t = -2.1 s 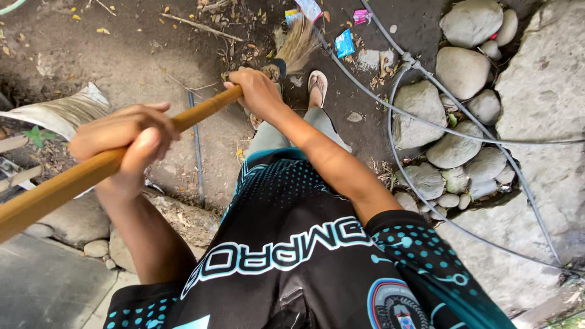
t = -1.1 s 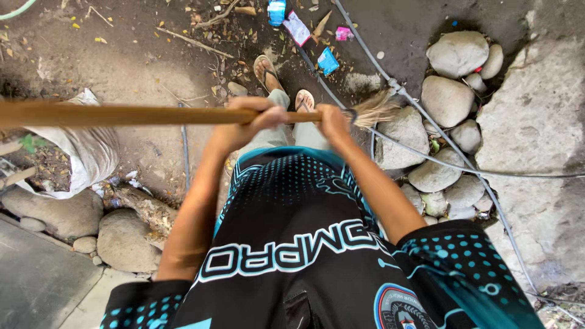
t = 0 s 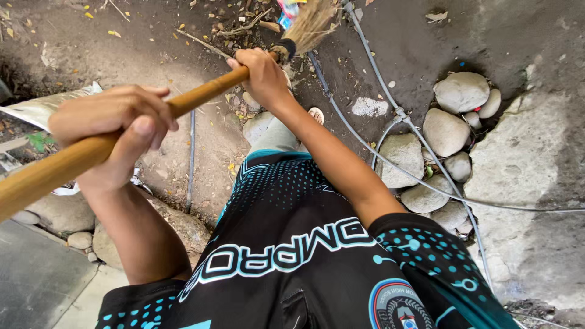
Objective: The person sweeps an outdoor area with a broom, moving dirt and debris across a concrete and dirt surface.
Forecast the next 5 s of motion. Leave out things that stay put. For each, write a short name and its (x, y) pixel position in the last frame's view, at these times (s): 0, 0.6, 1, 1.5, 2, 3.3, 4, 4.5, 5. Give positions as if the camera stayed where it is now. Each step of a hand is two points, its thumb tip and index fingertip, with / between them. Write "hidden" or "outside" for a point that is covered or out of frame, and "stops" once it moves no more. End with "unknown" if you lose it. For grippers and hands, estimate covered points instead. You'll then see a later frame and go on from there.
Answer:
wooden-handled straw broom: (207, 92) (234, 76) (233, 83) (213, 20) (343, 17) outside outside outside outside
white and pink wrapper: (289, 5) outside outside stops
left hand: (155, 106)/(156, 133) (212, 80)/(211, 92) (256, 73)/(259, 86) (172, 6)/(185, 21) outside/(430, 11) unknown
right hand: (230, 61)/(243, 70) (263, 52)/(271, 59) (305, 72)/(315, 82) (252, 3)/(262, 7) (420, 49)/(428, 57) outside outside outside outside

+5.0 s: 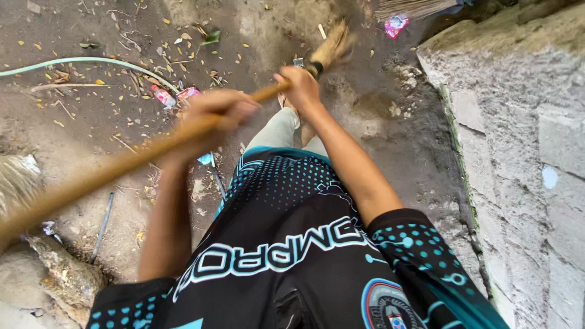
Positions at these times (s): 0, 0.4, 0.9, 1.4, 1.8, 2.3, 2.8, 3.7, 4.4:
wooden-handled straw broom: (256, 97) (287, 83) (267, 11) outside outside outside outside outside (422, 19)
pink sachet with white label: (396, 26) (396, 26) (396, 26) (396, 26) outside hidden hidden hidden hidden
small silver sachet: (298, 62) (298, 62) (298, 62) (298, 62) (298, 62) (298, 62) (298, 62) (298, 62) outside
left hand: (252, 114)/(256, 111) (327, 69)/(325, 68) outside outside outside outside outside outside (455, 48)/(479, 8)
right hand: (276, 77)/(287, 83) (348, 67)/(350, 69) (287, 4)/(298, 10) outside outside outside outside outside outside/(363, 6)

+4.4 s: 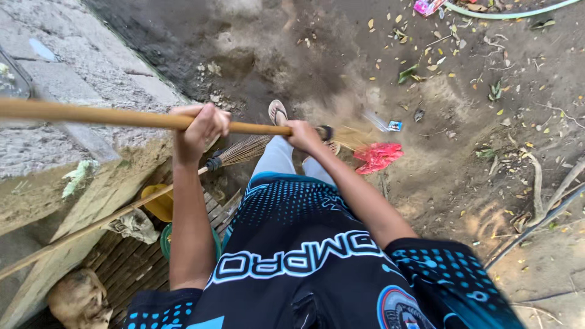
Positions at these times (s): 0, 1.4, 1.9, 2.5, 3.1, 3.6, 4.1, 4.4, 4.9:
wooden-handled straw broom: (241, 128) (215, 58) outside outside outside outside outside outside outside
small magenta wrapper: (429, 8) (429, 8) (429, 8) (429, 8) (429, 8) (429, 8) outside (523, 45) (523, 45)
red plastic bag: (378, 156) (327, 57) hidden hidden hidden hidden hidden hidden hidden
small silver sachet: (375, 121) (391, 115) (391, 115) hidden hidden hidden hidden hidden hidden
left hand: (212, 103)/(213, 133) (226, 9)/(228, 18) outside outside outside outside outside outside outside
right hand: (286, 135)/(285, 131) (277, 49)/(286, 51) outside outside outside outside outside outside outside

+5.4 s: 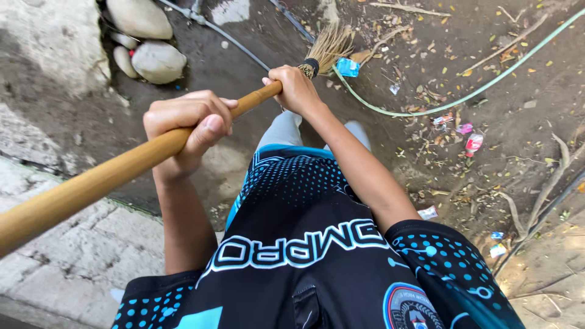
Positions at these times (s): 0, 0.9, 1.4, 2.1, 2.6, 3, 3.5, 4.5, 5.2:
wooden-handled straw broom: (245, 103) (233, 68) (224, 95) (227, 97) outside outside outside outside outside
left hand: (222, 116)/(213, 137) (217, 63)/(209, 82) (177, 91)/(183, 112) (176, 82)/(190, 108) outside outside outside outside outside
right hand: (263, 82)/(277, 89) (241, 58)/(256, 62) (250, 82)/(264, 88) (265, 87)/(276, 92) (216, 17)/(225, 18) outside outside (335, 5)/(337, 4) outside

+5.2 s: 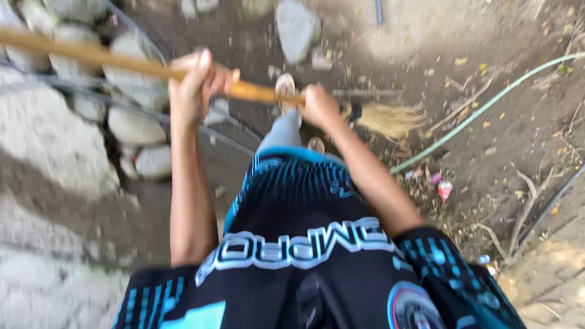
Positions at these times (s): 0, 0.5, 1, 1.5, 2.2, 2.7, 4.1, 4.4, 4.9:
wooden-handled straw broom: (247, 91) (251, 62) (259, 48) outside outside outside outside outside outside
left hand: (206, 61)/(207, 95) outside/(218, 34) outside/(229, 22) outside outside outside outside outside outside
right hand: (295, 115)/(296, 110) (292, 86)/(295, 85) (292, 74)/(295, 77) outside outside outside outside outside outside

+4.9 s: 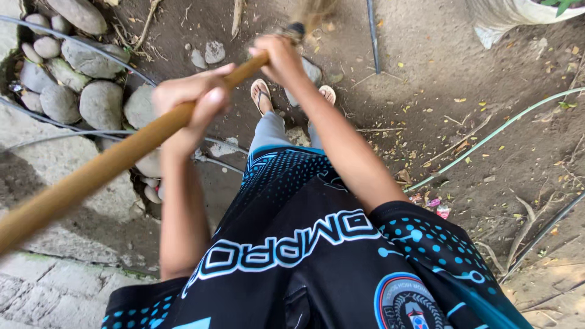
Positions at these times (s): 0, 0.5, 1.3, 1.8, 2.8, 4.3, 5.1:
wooden-handled straw broom: (238, 76) (252, 98) (251, 130) (274, 185) (307, 235) (354, 256) (340, 217)
left hand: (218, 87)/(220, 111) (232, 128)/(226, 147) (213, 128)/(216, 152) (257, 229)/(251, 233) (303, 278)/(298, 278) (357, 296)/(350, 295) (362, 275)/(348, 267)
right hand: (253, 52)/(264, 61) (262, 75)/(272, 80) (287, 123)/(283, 119) (292, 152)/(296, 152) (323, 208)/(322, 203) (357, 227)/(360, 224) (334, 187)/(336, 184)

